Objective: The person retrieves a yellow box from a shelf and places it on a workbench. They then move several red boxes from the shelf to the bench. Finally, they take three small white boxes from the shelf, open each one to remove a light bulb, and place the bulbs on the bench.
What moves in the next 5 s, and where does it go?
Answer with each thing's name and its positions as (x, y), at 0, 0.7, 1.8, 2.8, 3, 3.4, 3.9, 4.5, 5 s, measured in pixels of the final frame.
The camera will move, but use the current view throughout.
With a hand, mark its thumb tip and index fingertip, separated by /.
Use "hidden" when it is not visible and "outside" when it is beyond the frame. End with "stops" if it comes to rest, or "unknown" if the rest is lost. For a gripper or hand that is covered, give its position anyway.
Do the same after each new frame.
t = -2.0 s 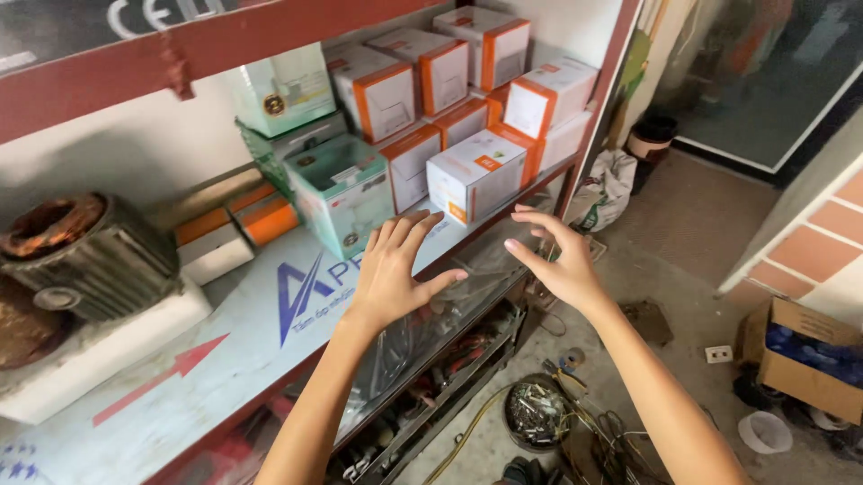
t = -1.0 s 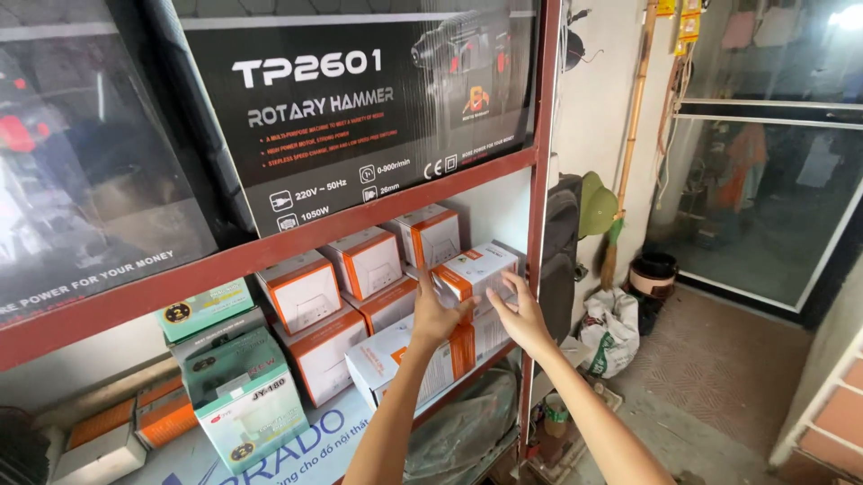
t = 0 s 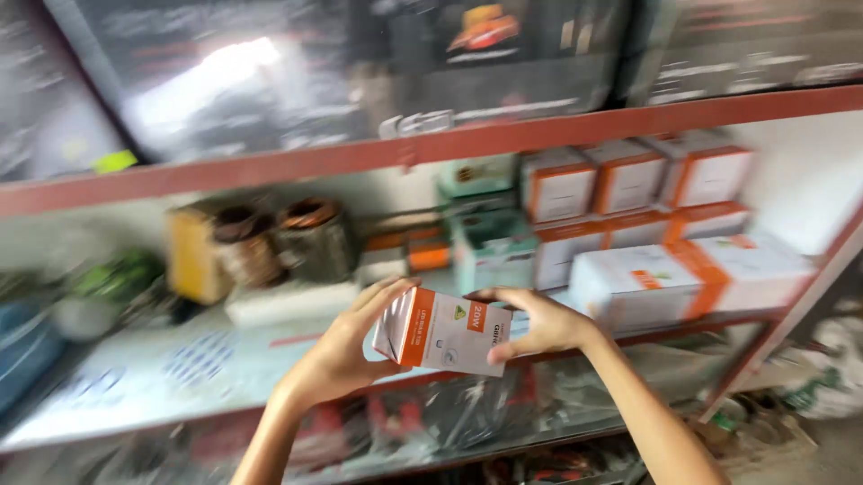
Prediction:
small white and orange 20W bulb box: (445, 331) outside outside outside outside outside outside outside outside
left hand: (404, 368)/(409, 282) outside outside outside outside outside outside outside outside
right hand: (492, 363)/(470, 301) (177, 476)/(173, 448) outside outside outside outside outside outside outside

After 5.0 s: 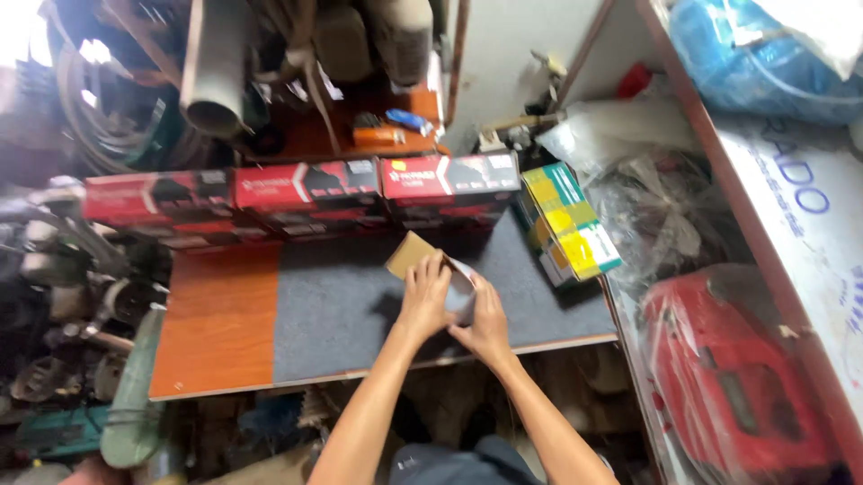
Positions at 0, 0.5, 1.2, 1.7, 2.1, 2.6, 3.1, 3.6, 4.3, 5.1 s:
small white and orange 20W bulb box: (452, 288) (451, 279) (450, 276) (459, 292) (453, 287) (454, 286) (459, 289) (449, 294) (373, 317) (211, 315)
smaller white LED bulb: (456, 287) (403, 277) (423, 321) (430, 318) (423, 306) (433, 316) (432, 320) (425, 337) (342, 312) (172, 284)
left hand: (455, 315)/(449, 268) (425, 298)/(390, 243) (436, 346)/(423, 270) (431, 339)/(447, 283) (426, 329)/(428, 284) (435, 343)/(441, 272) (428, 345)/(452, 293) (428, 364)/(427, 300) (336, 301)/(314, 291) (172, 259)/(169, 265)
right hand: (449, 326)/(473, 272) (444, 316)/(468, 254) (442, 304)/(466, 270) (474, 257)/(484, 223) (458, 274)/(450, 261) (461, 277)/(454, 260) (474, 299)/(467, 265) (465, 314)/(460, 256) (379, 291)/(383, 257) (218, 264)/(225, 284)

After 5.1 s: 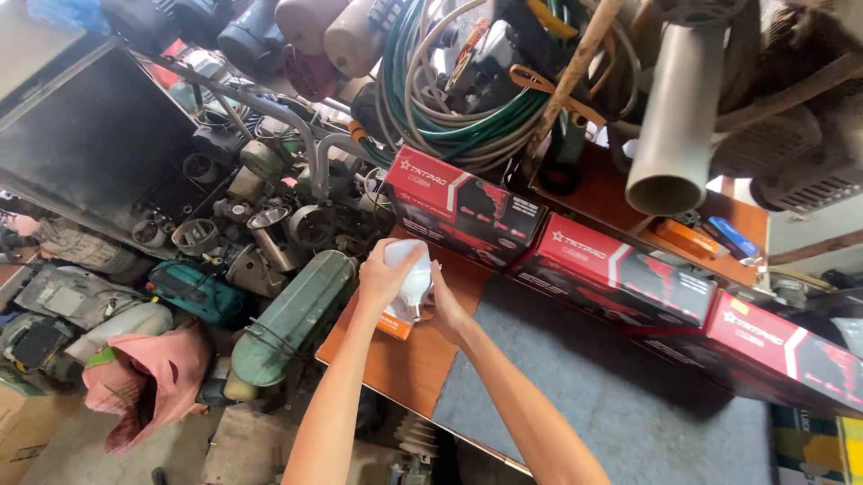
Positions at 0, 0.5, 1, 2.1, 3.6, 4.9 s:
small white and orange 20W bulb box: (402, 307) (400, 296) (398, 293) (382, 297) stops
smaller white LED bulb: (409, 273) (408, 260) (401, 254) (392, 271) stops
left hand: (420, 248)/(401, 243) (425, 243)/(402, 224) (406, 255)/(389, 247) (523, 321)/(518, 269) unknown
right hand: (435, 263)/(416, 275) (436, 271)/(440, 268) (425, 263)/(432, 249) (534, 360)/(538, 315) unknown

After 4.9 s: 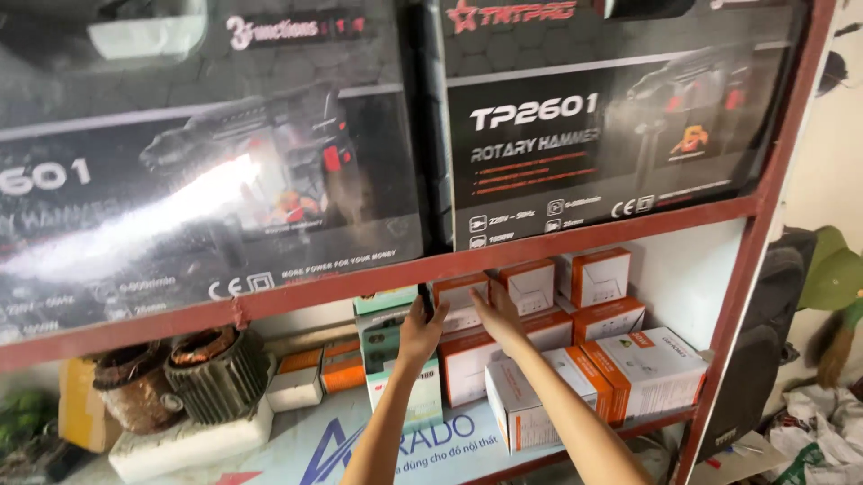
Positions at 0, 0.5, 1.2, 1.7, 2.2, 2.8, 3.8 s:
white and orange T30 bulb box: (461, 302) (468, 326) (447, 400) outside outside outside outside
left hand: (446, 303)/(431, 295) (423, 302)/(428, 327) (415, 418)/(386, 362) outside outside outside outside
right hand: (471, 292)/(487, 281) (508, 290)/(513, 316) (471, 364)/(469, 322) outside outside outside outside

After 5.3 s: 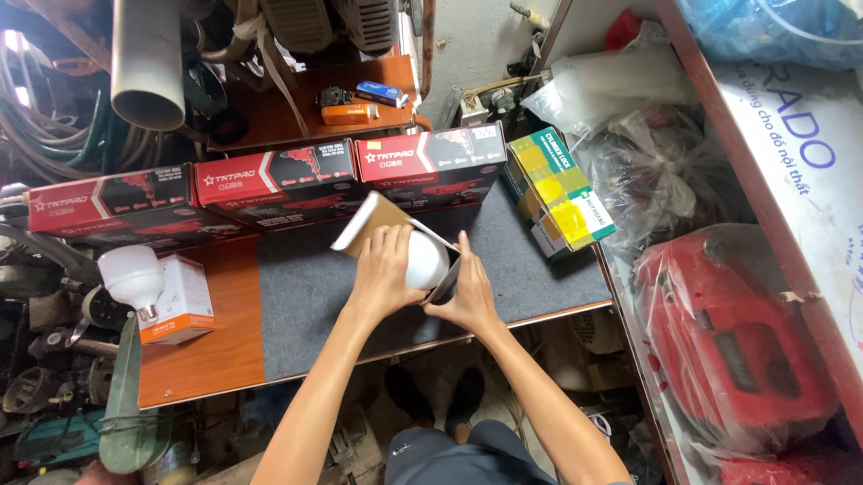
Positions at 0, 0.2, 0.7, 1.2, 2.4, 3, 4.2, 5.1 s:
white and orange T30 bulb box: (429, 264) (449, 245) (433, 241) (434, 253) (431, 248) (431, 245) (433, 232) (274, 281)
larger white LED bulb: (422, 261) (413, 232) (362, 276) (388, 306) (385, 282) (396, 287) (420, 265) (260, 302)
left hand: (426, 292)/(410, 227) (419, 268)/(380, 193) (379, 306)/(372, 233) (400, 324)/(421, 250) (395, 308)/(404, 244) (407, 312)/(419, 237) (432, 273)/(394, 237) (240, 281)/(236, 281)
right hand: (428, 305)/(469, 232) (432, 293)/(497, 229) (415, 287)/(473, 225) (447, 272)/(462, 244) (433, 237)/(427, 204) (441, 238)/(426, 214) (444, 261)/(445, 226) (278, 257)/(284, 254)

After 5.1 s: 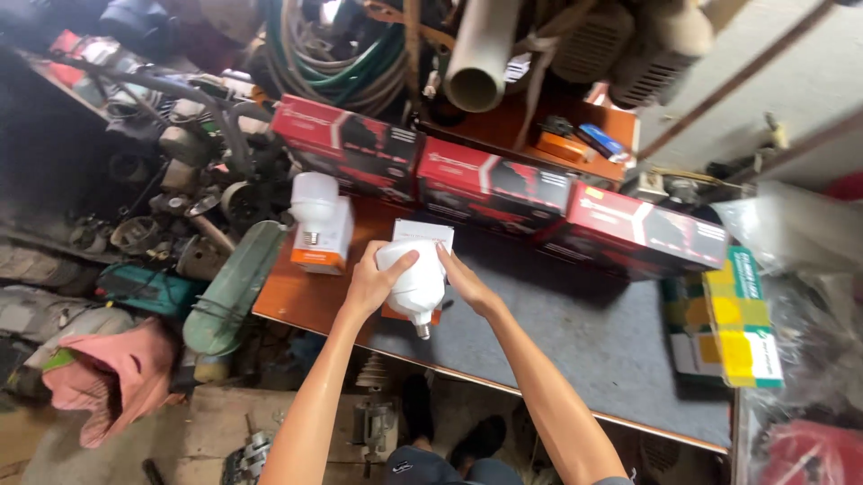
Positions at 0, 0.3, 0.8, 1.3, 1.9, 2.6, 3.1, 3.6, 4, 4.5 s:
white and orange T30 bulb box: (422, 263) (392, 245) (375, 258) (369, 259) (369, 259) (369, 259) (376, 257) (360, 262) stops
larger white LED bulb: (414, 280) (381, 250) (367, 226) (362, 221) (358, 223) (352, 224) (353, 217) (361, 218) (357, 217) (342, 226)
left hand: (414, 256)/(397, 249) (392, 225)/(366, 226) (389, 201)/(358, 191) (382, 215)/(347, 182) (378, 219)/(342, 182) (366, 227)/(338, 190) (379, 232)/(338, 187) (380, 233)/(341, 186) (379, 236)/(341, 185) (445, 263)/(440, 188)
right hand: (441, 245)/(434, 240) (416, 222)/(410, 240) (405, 226)/(415, 225) (387, 219)/(412, 199) (381, 219)/(406, 198) (389, 232)/(421, 214) (415, 241)/(409, 262) (395, 225)/(413, 220) (393, 225)/(416, 215) (474, 266)/(492, 223)

